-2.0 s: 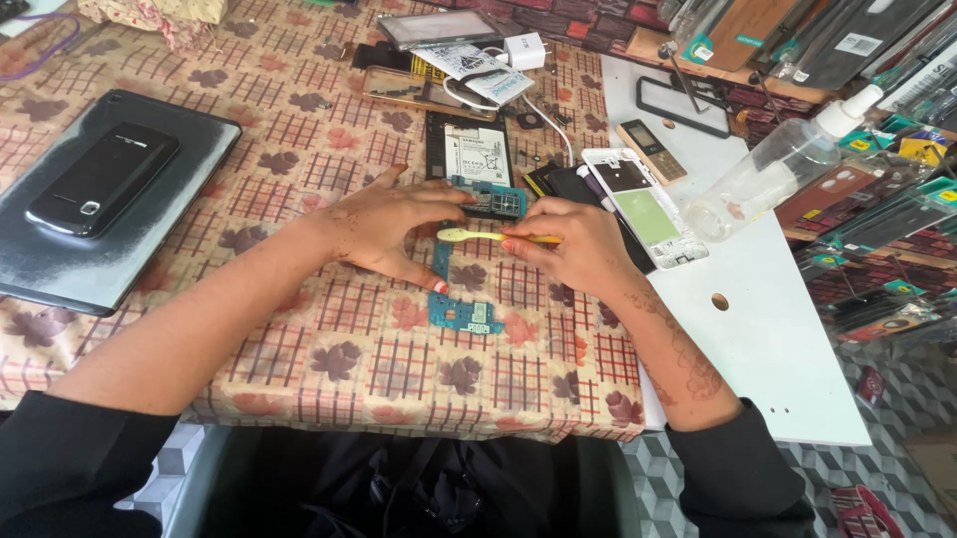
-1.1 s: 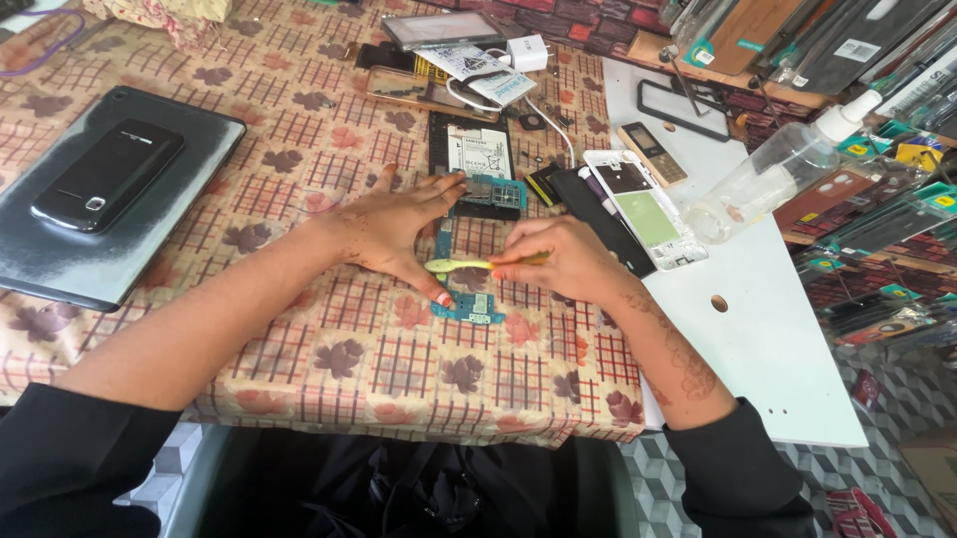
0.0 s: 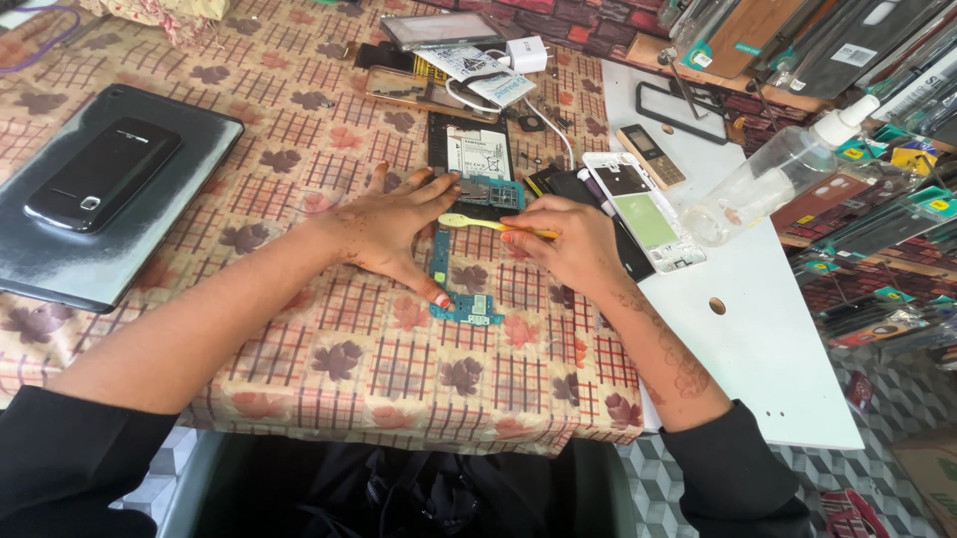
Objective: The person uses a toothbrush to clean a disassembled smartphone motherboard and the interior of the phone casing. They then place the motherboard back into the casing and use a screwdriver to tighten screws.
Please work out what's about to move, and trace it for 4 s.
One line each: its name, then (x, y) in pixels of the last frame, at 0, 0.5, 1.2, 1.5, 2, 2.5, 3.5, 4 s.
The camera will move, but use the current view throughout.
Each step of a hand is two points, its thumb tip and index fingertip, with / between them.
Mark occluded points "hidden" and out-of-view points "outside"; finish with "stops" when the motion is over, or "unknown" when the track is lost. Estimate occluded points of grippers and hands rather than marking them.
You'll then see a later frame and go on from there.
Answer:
yellow toothbrush: (498, 226) (493, 232) (492, 242) (489, 272) (486, 261) (487, 258) (491, 285) (512, 289)
left hand: (435, 314)/(451, 189) (435, 314)/(449, 186) (422, 328)/(451, 197) (450, 233)/(457, 192) (442, 235)/(456, 194) (443, 242)/(456, 193) (449, 257)/(454, 190) (444, 269)/(457, 190)
right hand: (505, 238)/(505, 222) (498, 246)/(504, 231) (502, 257)/(499, 242) (508, 287)/(494, 268) (497, 282)/(493, 261) (499, 267)/(496, 258) (499, 298)/(491, 280) (524, 297)/(516, 280)

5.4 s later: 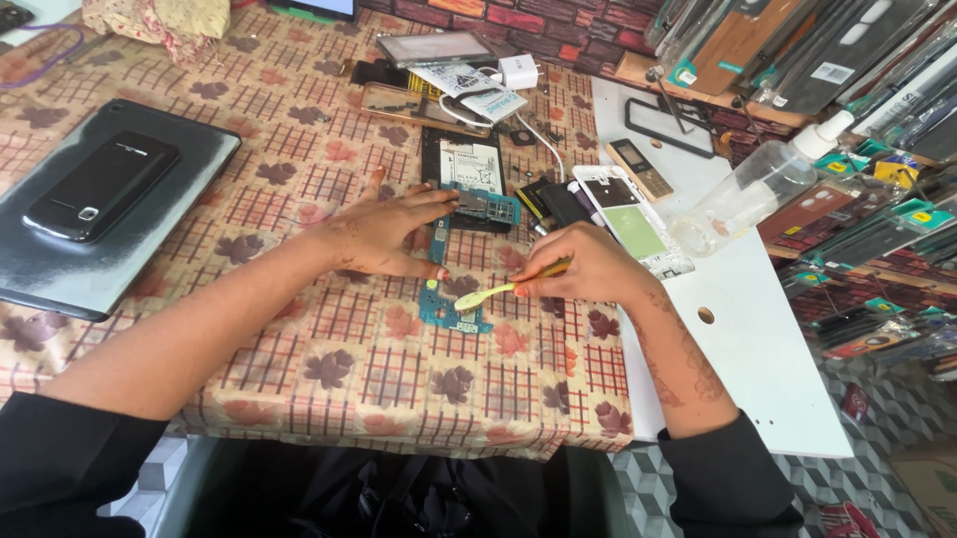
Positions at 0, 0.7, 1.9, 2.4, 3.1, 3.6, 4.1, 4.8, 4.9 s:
yellow toothbrush: (511, 285) (497, 282) (526, 290) (525, 274) (560, 192) (550, 208) (535, 211) (571, 295) (571, 295)
blue phone motherboard: (437, 256) (436, 254) (439, 253) (439, 252) (444, 229) (467, 318) (473, 316) (480, 330) (480, 331)
left hand: (439, 280)/(451, 202) (439, 281)/(451, 202) (438, 280)/(453, 203) (441, 281)/(440, 188) (436, 255)/(456, 167) (459, 298)/(493, 269) (451, 314)/(478, 257) (448, 357)/(500, 292) (448, 356)/(496, 297)
right hand: (521, 296)/(517, 282) (509, 294)/(501, 277) (536, 298)/(531, 285) (540, 284)/(534, 270) (544, 210)/(551, 179) (526, 232)/(516, 207) (544, 225)/(532, 214) (591, 296)/(580, 283) (591, 295)/(581, 283)

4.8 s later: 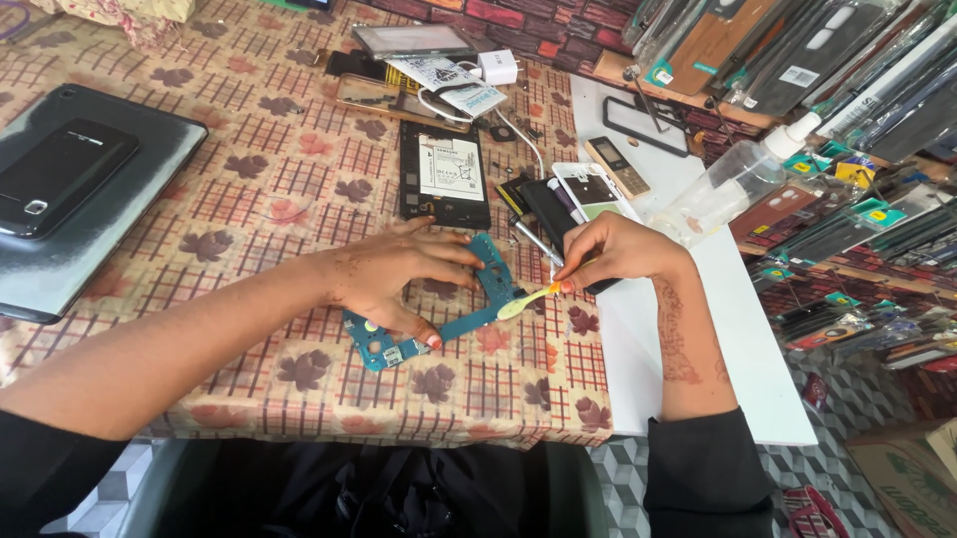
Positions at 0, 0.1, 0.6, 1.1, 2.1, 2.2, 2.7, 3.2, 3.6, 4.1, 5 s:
yellow toothbrush: (549, 290) (550, 290) (553, 283) (562, 282) (486, 303) (474, 305) (479, 309) (484, 313) (542, 291) (487, 310) (579, 269)
left hand: (426, 353)/(478, 288) (427, 352)/(475, 293) (424, 352)/(471, 295) (422, 358)/(463, 290) (398, 377)/(462, 291) (397, 377)/(461, 291) (397, 371)/(463, 291) (392, 369)/(465, 292) (394, 371)/(466, 292) (395, 372)/(462, 291) (450, 369)/(494, 316)
right hand: (569, 291)/(558, 279) (569, 291)/(559, 278) (572, 285)/(569, 276) (580, 283)/(576, 274) (506, 307)/(503, 292) (497, 310)/(490, 294) (501, 312)/(492, 295) (504, 317)/(492, 301) (560, 294)/(556, 282) (510, 313)/(503, 299) (599, 271)/(598, 261)

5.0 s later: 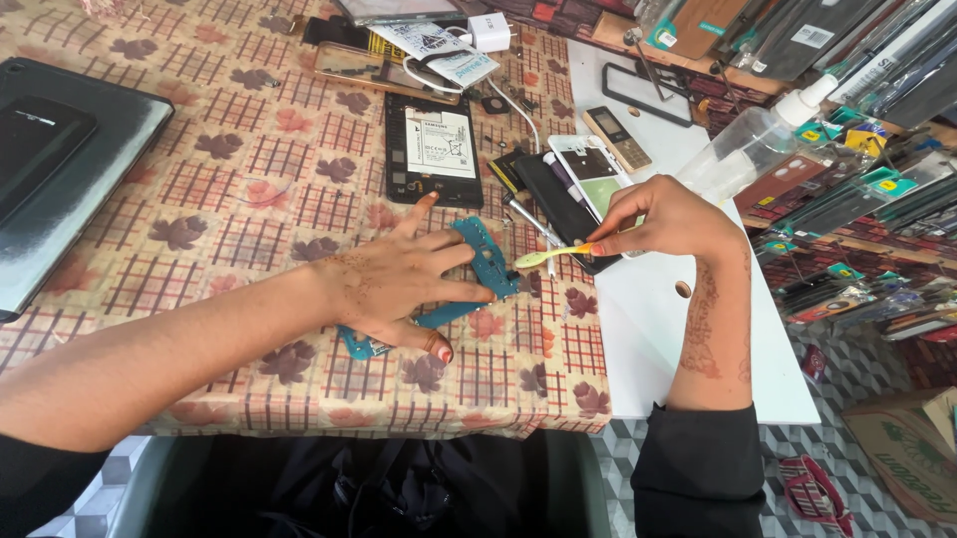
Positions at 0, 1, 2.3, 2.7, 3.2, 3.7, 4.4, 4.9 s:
yellow toothbrush: (576, 250) (567, 255) (538, 239) (537, 240) (537, 240) (540, 243) (554, 257) (551, 251)
left hand: (441, 356)/(487, 301) (451, 353)/(497, 298) (445, 348)/(482, 297) (448, 342)/(485, 297) (447, 345)/(491, 300) (445, 341)/(479, 302) (432, 315)/(472, 302) (432, 317)/(471, 303)
right hand: (596, 252)/(595, 241) (588, 256)/(582, 245) (555, 248)/(551, 231) (554, 248)/(551, 233) (555, 248)/(550, 234) (558, 249)/(553, 236) (573, 262)/(563, 249) (568, 256)/(563, 242)

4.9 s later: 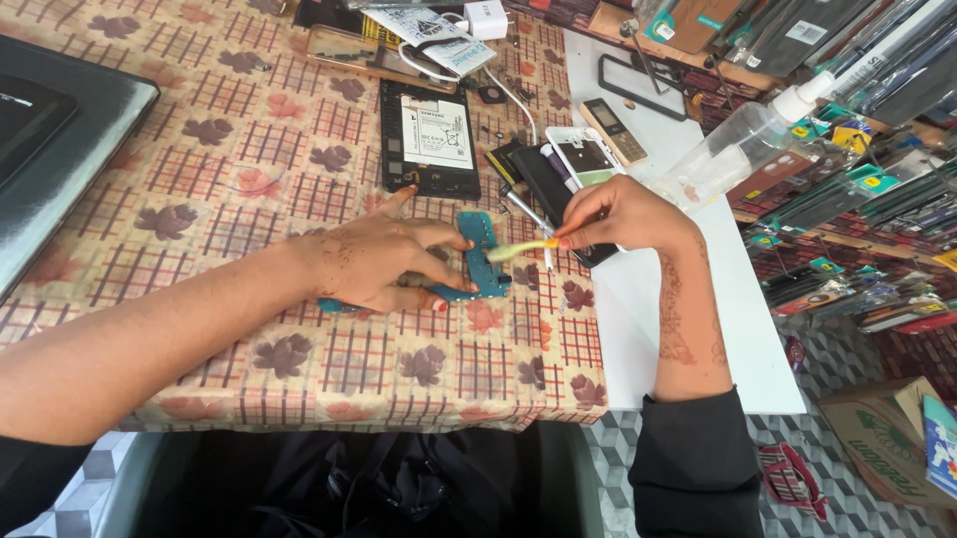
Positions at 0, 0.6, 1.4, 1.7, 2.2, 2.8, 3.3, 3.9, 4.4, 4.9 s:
yellow toothbrush: (547, 244) (512, 250) (534, 238) (544, 234) (552, 233) (528, 210) (548, 236) (538, 244) (433, 260) (434, 268)
blue phone motherboard: (440, 293) (435, 292) (436, 293) (435, 292) (436, 293) (429, 283) (428, 282) (421, 282) (431, 288) (433, 287)
left hand: (428, 310)/(467, 295) (419, 325)/(432, 288) (426, 317)/(428, 283) (430, 309)/(452, 246) (429, 312)/(459, 250) (436, 304)/(444, 258) (436, 304)/(438, 263) (329, 254)/(351, 201) (347, 258)/(352, 226) (352, 245)/(357, 224)
right hand: (565, 249)/(560, 235) (535, 257)/(526, 242) (552, 243)/(546, 230) (562, 240)/(556, 226) (571, 238)/(564, 225) (545, 218)/(544, 207) (564, 240)/(560, 228) (557, 250)/(549, 235) (458, 264)/(449, 249) (458, 275)/(446, 257)

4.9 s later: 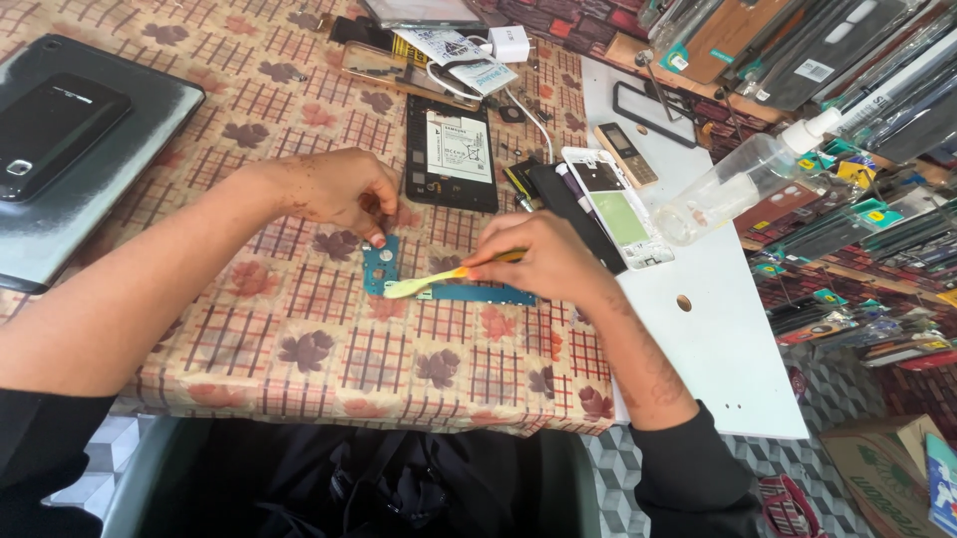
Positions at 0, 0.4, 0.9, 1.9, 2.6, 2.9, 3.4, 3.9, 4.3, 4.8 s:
yellow toothbrush: (455, 273) (427, 249) (479, 210) (466, 207) (478, 214) (468, 232) (482, 200) (488, 206) (486, 217) (524, 170)
blue phone motherboard: (450, 293) (445, 298) (453, 298) (250, 213) (280, 224) (293, 261) (292, 268) (278, 271) (274, 285) (299, 299)
black phone casing with white battery: (450, 151) (450, 151) (450, 151) (453, 150) (461, 204) (464, 231) (465, 232) (465, 242) (467, 245) (461, 248)
left hand: (375, 249)/(381, 229) (369, 240)/(382, 229) (380, 250)/(378, 240) (339, 95)/(360, 118) (402, 182)/(407, 165) (403, 235)/(427, 202) (400, 224)/(420, 204) (413, 249)/(391, 222) (425, 264)/(393, 231) (440, 258)/(435, 189)
right hand: (477, 282)/(467, 264) (443, 259)/(442, 245) (492, 224)/(494, 208) (477, 220)/(475, 197) (479, 239)/(487, 258) (470, 257)/(478, 278) (486, 227)/(483, 219) (495, 235)/(480, 229) (494, 247)/(480, 236) (515, 198)/(510, 207)

